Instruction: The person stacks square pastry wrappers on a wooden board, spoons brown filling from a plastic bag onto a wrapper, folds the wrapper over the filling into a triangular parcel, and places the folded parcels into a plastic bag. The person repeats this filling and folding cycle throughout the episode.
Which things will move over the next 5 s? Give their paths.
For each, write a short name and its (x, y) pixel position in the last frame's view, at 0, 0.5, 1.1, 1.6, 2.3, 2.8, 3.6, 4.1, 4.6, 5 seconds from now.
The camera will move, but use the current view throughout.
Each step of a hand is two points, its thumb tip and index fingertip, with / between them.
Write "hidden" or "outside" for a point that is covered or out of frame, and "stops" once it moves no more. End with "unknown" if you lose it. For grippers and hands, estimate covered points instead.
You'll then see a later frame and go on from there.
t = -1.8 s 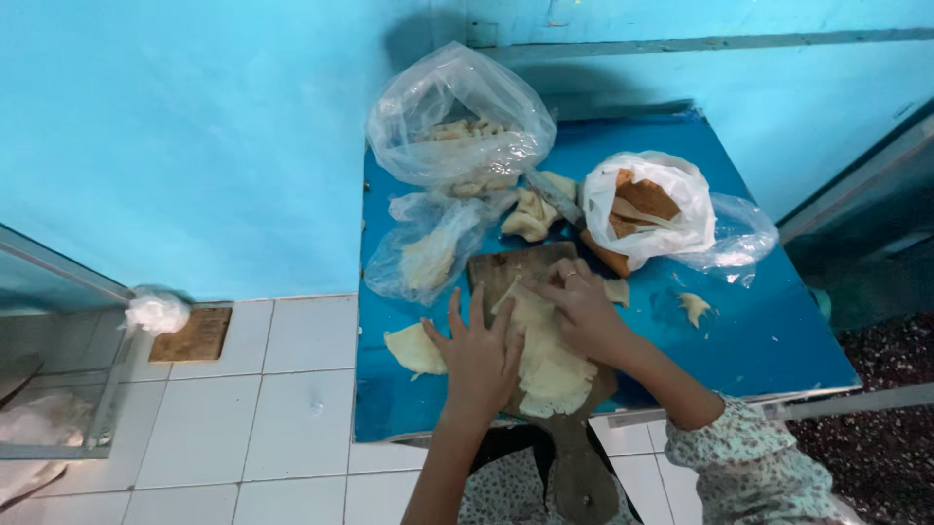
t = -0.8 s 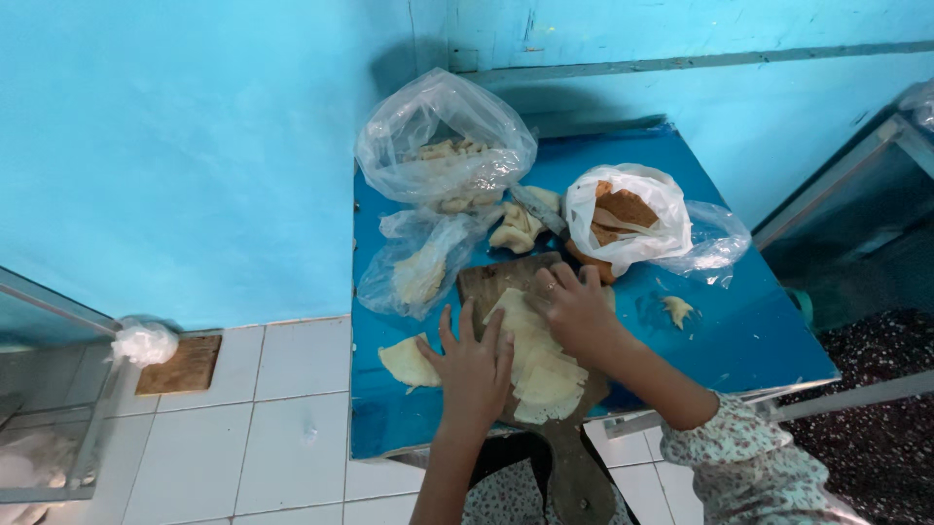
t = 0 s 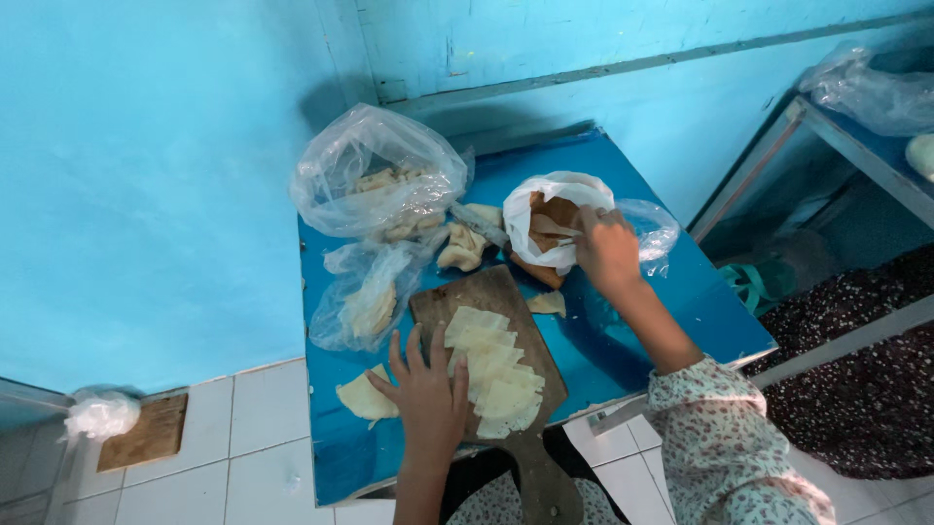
white plastic spoon: (555, 227) (543, 227) (559, 260) (519, 397) (487, 392) (479, 395) (552, 232) (468, 193) stops
thin pale pastry wrapper: (509, 407) (509, 407) (509, 407) (509, 407) (509, 407) (509, 407) (509, 407) (509, 407) (486, 398) (486, 399)
left hand: (462, 354)/(441, 322) (451, 357)/(431, 327) (448, 415)/(428, 401) (461, 447)/(444, 428) (422, 435)/(406, 412) (407, 422)/(396, 408) (384, 407)/(368, 398) (363, 393)/(354, 387) (356, 383)/(345, 375) (357, 393)/(354, 377)
right hand: (572, 232)/(576, 213) (549, 211)/(553, 177) (593, 253)/(611, 226) (556, 384)/(570, 359) (520, 395)/(520, 392) (512, 395)/(508, 396) (544, 238)/(558, 235) (417, 359)/(427, 315) (401, 372)/(416, 323) (398, 373)/(424, 323)

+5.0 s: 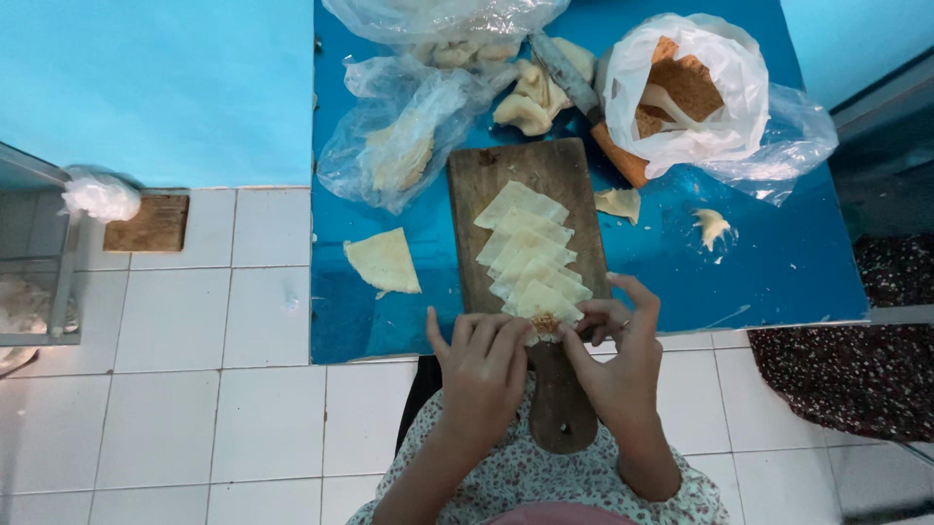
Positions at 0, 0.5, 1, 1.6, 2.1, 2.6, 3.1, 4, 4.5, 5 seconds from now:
thin pale pastry wrapper: (543, 314) (546, 313) (537, 312) (536, 308) (532, 304) (529, 303) stops
left hand: (521, 343)/(524, 327) (533, 338)/(531, 322) (524, 335)/(516, 323) (535, 339)/(536, 321) (518, 334)/(525, 308) (516, 315)/(517, 300) (519, 323)/(515, 301) (504, 291)/(503, 281) (496, 292)/(498, 276) (485, 278)/(494, 265)
right hand: (562, 326)/(614, 280) (566, 323)/(612, 296) (552, 325)/(582, 305) (553, 327)/(584, 297) (550, 326)/(558, 284) (538, 312)/(553, 266) (533, 310)/(546, 268) (525, 305)/(536, 256) (519, 290)/(525, 243) (515, 276)/(526, 210)

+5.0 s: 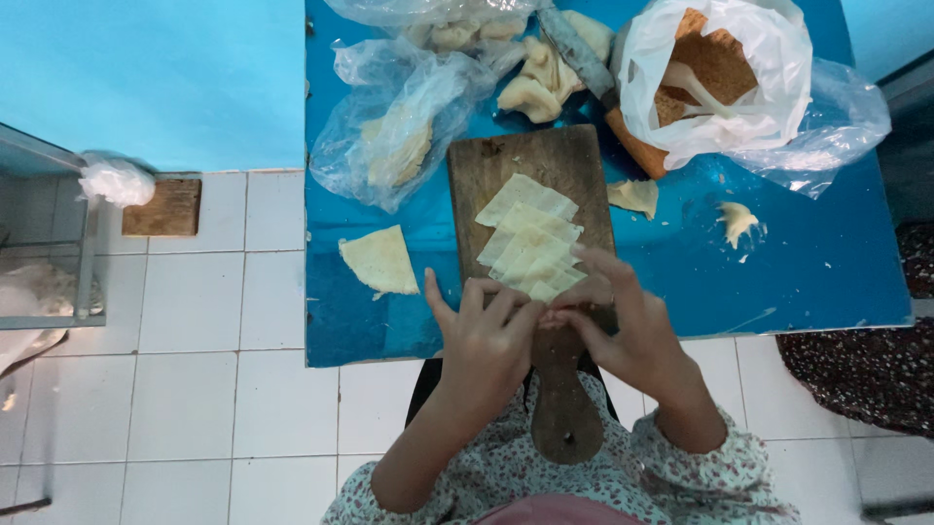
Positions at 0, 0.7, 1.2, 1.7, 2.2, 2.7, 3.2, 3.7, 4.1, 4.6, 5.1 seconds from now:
white plastic spoon: (693, 86) (693, 86) (693, 86) (693, 86) (693, 86) (693, 86) (616, 82) (629, 94) (621, 93) (612, 183) (547, 254)
thin pale pastry wrapper: (547, 306) (537, 289) (531, 287) (521, 269) (540, 248) hidden hidden hidden hidden hidden hidden
left hand: (529, 318)/(539, 305) (524, 300)/(525, 289) (518, 302)/(519, 295) (508, 278)/(515, 263) (529, 256)/(532, 246) (528, 221)/(551, 188) (527, 418)/(555, 394) (515, 427)/(531, 412) (507, 409)/(518, 396) (473, 291)/(461, 269) (484, 276)/(481, 271)
right hand: (561, 315)/(579, 248) (554, 304)/(571, 265) (550, 299)/(568, 242) (540, 276)/(558, 231) (564, 252)/(600, 199) (660, 132)/(697, 89) (626, 101)/(621, 48) (608, 109)/(619, 76) (634, 109)/(661, 79) (632, 194)/(658, 176) (566, 256)/(581, 240)

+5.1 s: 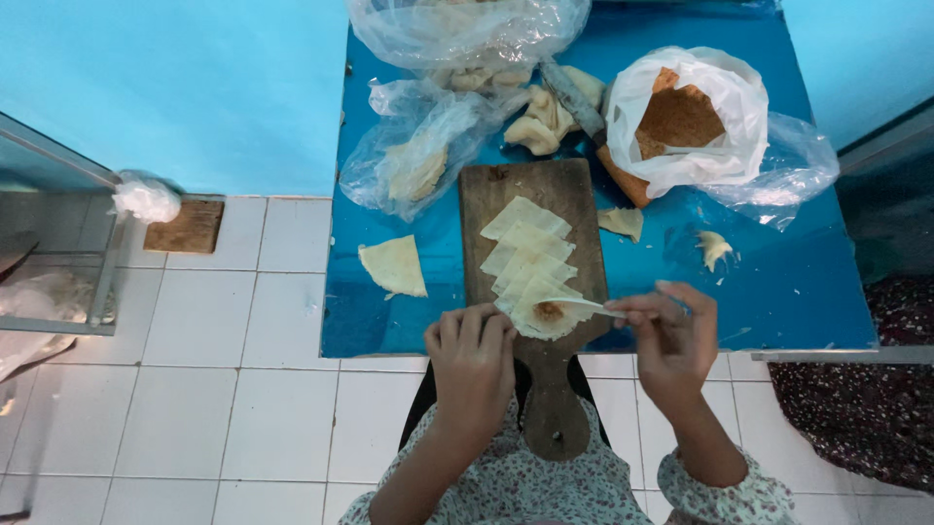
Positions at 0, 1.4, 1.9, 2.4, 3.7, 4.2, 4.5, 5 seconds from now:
white plastic spoon: (578, 303) (560, 326) (586, 334) (576, 301) (602, 315) (687, 223) (639, 137) (639, 137)
left hand: (511, 334)/(506, 326) (514, 326)/(510, 309) (551, 341)/(543, 306) (522, 320)/(516, 304) (553, 334)/(555, 306) (503, 321)/(494, 297) (514, 327)/(498, 302) (514, 329)/(500, 303)
right hand: (635, 310)/(662, 287) (636, 348)/(654, 342) (642, 336)/(677, 316) (635, 331)/(639, 323) (653, 315)/(696, 301) (764, 224)/(819, 221) (642, 211)/(672, 175) (553, 315)/(568, 258)

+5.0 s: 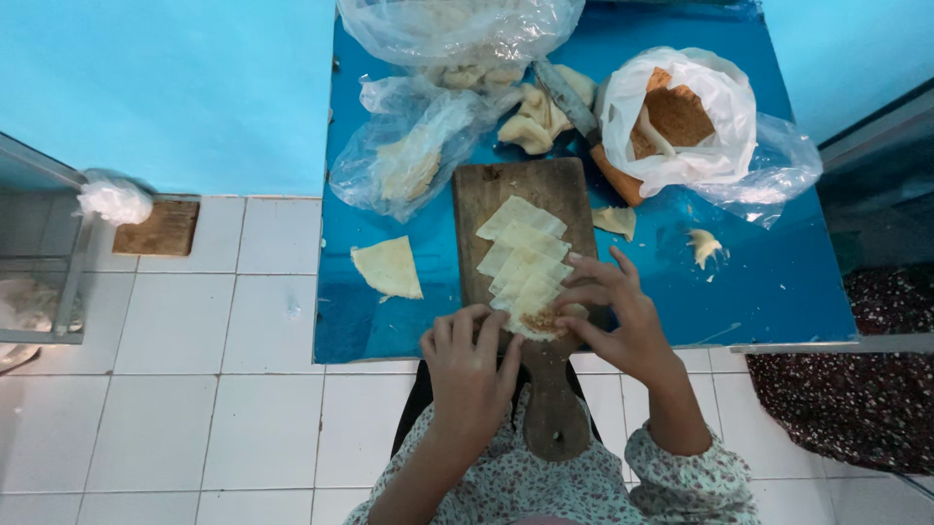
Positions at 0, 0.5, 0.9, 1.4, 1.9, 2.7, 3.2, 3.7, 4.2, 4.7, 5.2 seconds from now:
thin pale pastry wrapper: (539, 312) (539, 312) (539, 312) (540, 308) (543, 316) (531, 319) (534, 320) (523, 318) (520, 315) (515, 313) (512, 310)
left hand: (518, 340)/(503, 313) (519, 343)/(500, 315) (526, 342)/(500, 317) (525, 324)/(511, 300) (525, 333)/(507, 303) (525, 348)/(514, 323) (518, 353)/(525, 329) (501, 374)/(524, 334) (508, 348)/(513, 325) (499, 350)/(508, 326) (501, 336)/(508, 326)
right hand: (558, 324)/(575, 263) (577, 321)/(546, 306) (575, 328)/(609, 278) (560, 313)/(601, 262) (565, 315)/(613, 264) (540, 346)/(595, 299) (546, 344)/(600, 301) (544, 359)/(576, 297) (538, 354)/(556, 312) (528, 348)/(548, 305) (529, 330)/(530, 264)

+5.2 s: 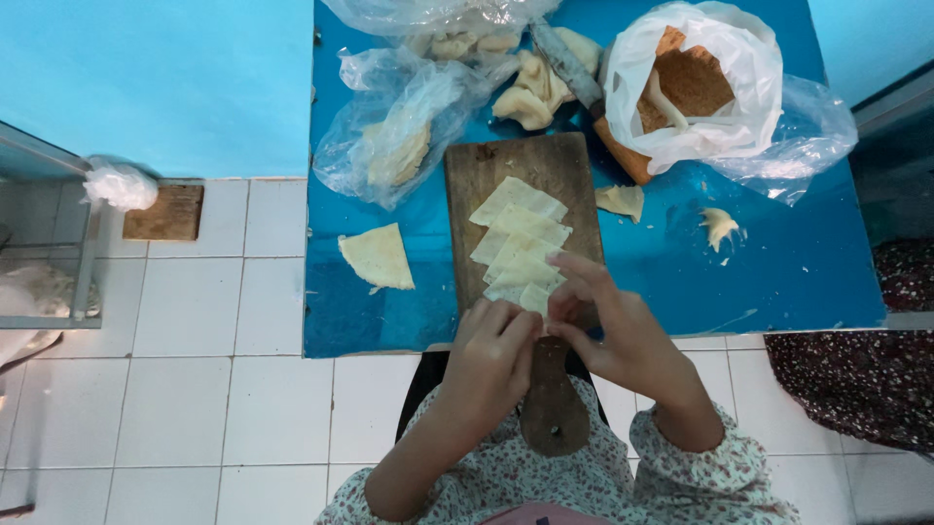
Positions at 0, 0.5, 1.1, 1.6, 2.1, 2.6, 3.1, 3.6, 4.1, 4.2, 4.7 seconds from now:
thin pale pastry wrapper: (537, 308) (538, 306) (535, 306) (537, 306) (539, 301) (532, 289) (537, 294) (523, 279) (518, 271) hidden hidden
left hand: (528, 339)/(536, 329) (535, 351)/(532, 323) (524, 343)/(535, 316) (528, 331)/(530, 320) (520, 315)/(531, 303) (518, 303)/(519, 294) (525, 307)/(523, 293) (510, 300)/(523, 274) (525, 281)/(518, 267) (521, 264)/(532, 234) (472, 119)/(468, 67)
right hand: (557, 331)/(559, 260) (557, 340)/(557, 317) (554, 336)/(558, 300) (553, 318)/(552, 247) (555, 322)/(560, 291) (552, 292)/(549, 274) (553, 307)/(553, 296) (572, 276)/(589, 251) (635, 279)/(693, 243) (648, 269)/(699, 236) (585, 160)/(616, 98)

